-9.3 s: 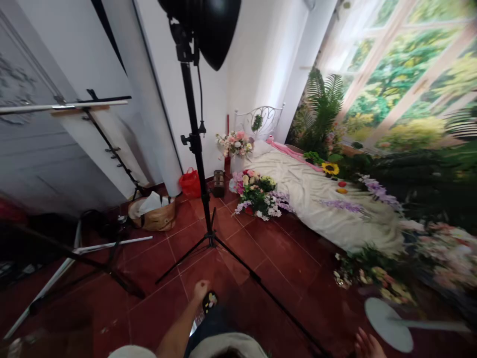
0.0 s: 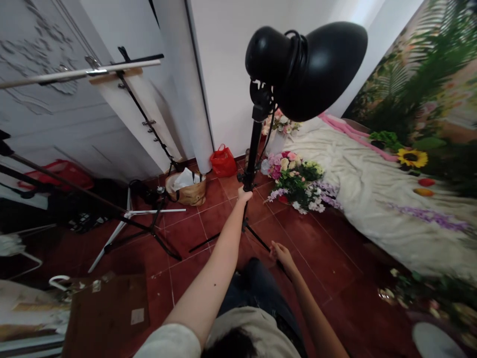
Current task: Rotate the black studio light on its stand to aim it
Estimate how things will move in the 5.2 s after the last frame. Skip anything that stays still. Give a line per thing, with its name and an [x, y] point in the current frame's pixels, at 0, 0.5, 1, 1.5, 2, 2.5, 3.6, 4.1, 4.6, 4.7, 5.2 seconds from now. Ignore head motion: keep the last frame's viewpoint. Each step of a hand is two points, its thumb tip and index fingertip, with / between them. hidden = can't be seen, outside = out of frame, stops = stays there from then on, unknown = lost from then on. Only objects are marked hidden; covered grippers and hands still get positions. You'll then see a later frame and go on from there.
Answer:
right hand: [272, 241]/[271, 249] [316, 291]/[311, 297] outside unknown

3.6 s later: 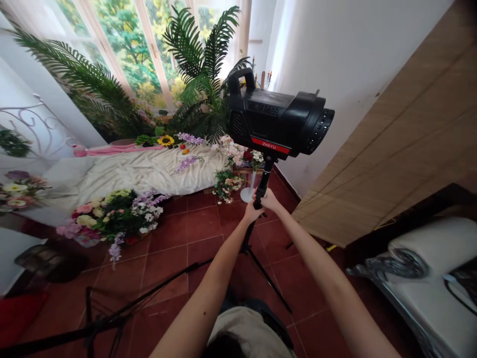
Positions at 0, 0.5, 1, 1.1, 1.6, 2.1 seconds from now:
right hand: [254, 197]/[255, 194] [256, 202]/[259, 194] [266, 226]/[264, 219] [265, 225]/[264, 215] [265, 219]/[267, 212] [263, 213]/[264, 219]

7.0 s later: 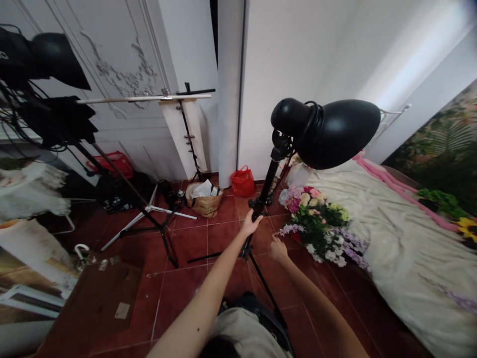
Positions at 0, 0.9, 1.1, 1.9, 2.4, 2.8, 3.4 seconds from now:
black dome lamp on tripod stand: [260, 204] [262, 197] [266, 188] [272, 166] stops
right hand: [270, 247]/[267, 239] [255, 200]/[259, 196] [257, 190]/[262, 188] [274, 216]/[275, 207] [265, 218]/[265, 209] [268, 205]/[267, 205] [265, 203]/[266, 206]

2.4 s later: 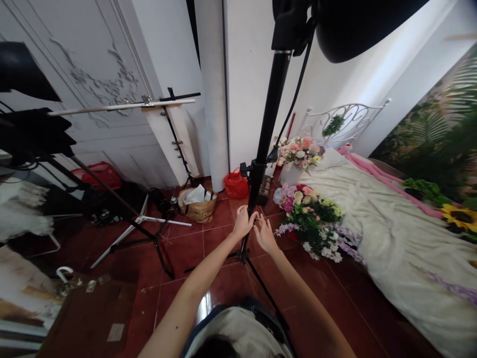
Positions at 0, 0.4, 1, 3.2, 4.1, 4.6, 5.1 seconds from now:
black dome lamp on tripod stand: [258, 171] [261, 172] [255, 175] [222, 193] hidden hidden hidden
left hand: [256, 213]/[255, 212] [256, 213]/[255, 212] [256, 215]/[253, 213] [252, 216]/[250, 210] [313, 348]/[310, 339] unknown
right hand: [255, 227]/[256, 217] [258, 212]/[258, 211] [255, 210]/[257, 213] unknown

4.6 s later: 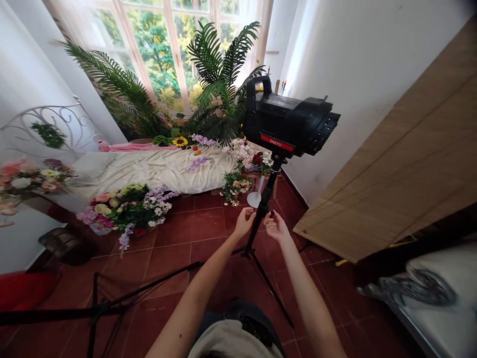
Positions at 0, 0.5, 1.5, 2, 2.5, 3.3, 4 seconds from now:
black ZHEYU studio light on stand: [267, 194] [268, 192] [269, 188] [277, 167] [277, 159] stops
left hand: [254, 214]/[253, 210] [272, 203]/[268, 199] [269, 208]/[267, 199] [277, 193]/[273, 195] [278, 185]/[273, 192] [281, 185]/[274, 192] [277, 191]/[274, 192]
right hand: [273, 212]/[270, 214] [273, 213]/[271, 216] [261, 195]/[267, 187] [267, 173]/[271, 163] [286, 200]/[284, 198] [274, 208]/[275, 209] [273, 213]/[274, 216]

